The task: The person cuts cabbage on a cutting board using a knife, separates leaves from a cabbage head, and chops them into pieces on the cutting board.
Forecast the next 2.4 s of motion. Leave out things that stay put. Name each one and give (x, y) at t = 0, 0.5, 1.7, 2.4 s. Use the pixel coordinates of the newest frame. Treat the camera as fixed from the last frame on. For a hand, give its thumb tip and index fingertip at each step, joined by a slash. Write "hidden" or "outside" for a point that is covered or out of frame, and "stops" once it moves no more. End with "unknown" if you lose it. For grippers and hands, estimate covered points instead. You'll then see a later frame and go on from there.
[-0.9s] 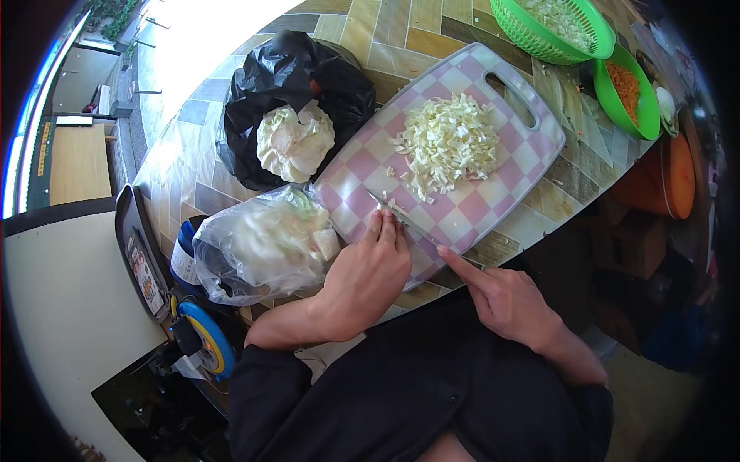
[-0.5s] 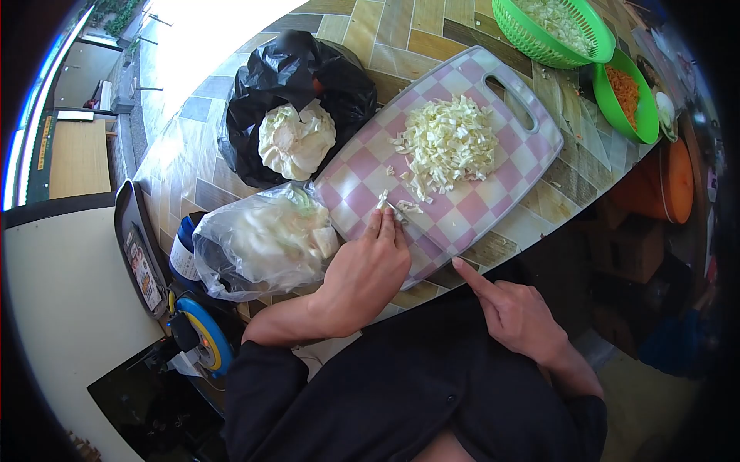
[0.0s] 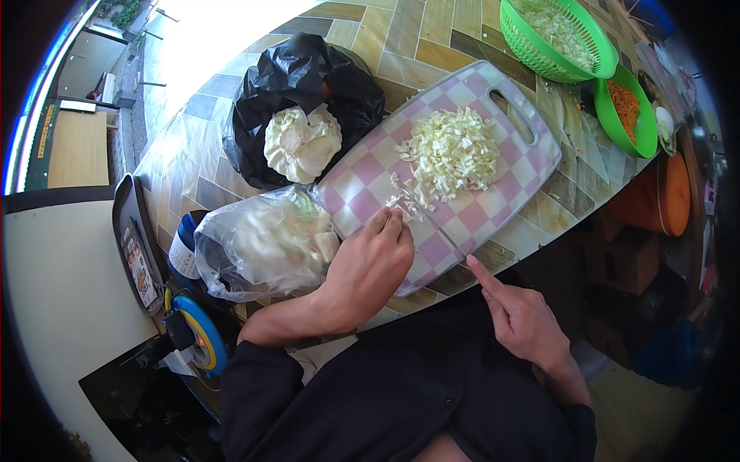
kitchen knife: (445, 236) (432, 242) (431, 228) (426, 241)
left hand: (398, 250)/(399, 227) (385, 251)/(389, 221) (380, 251)/(385, 214) (379, 257)/(382, 222)
right hand: (488, 298)/(471, 253) (479, 304)/(460, 262) (479, 295)/(461, 251) (474, 306)/(454, 261)

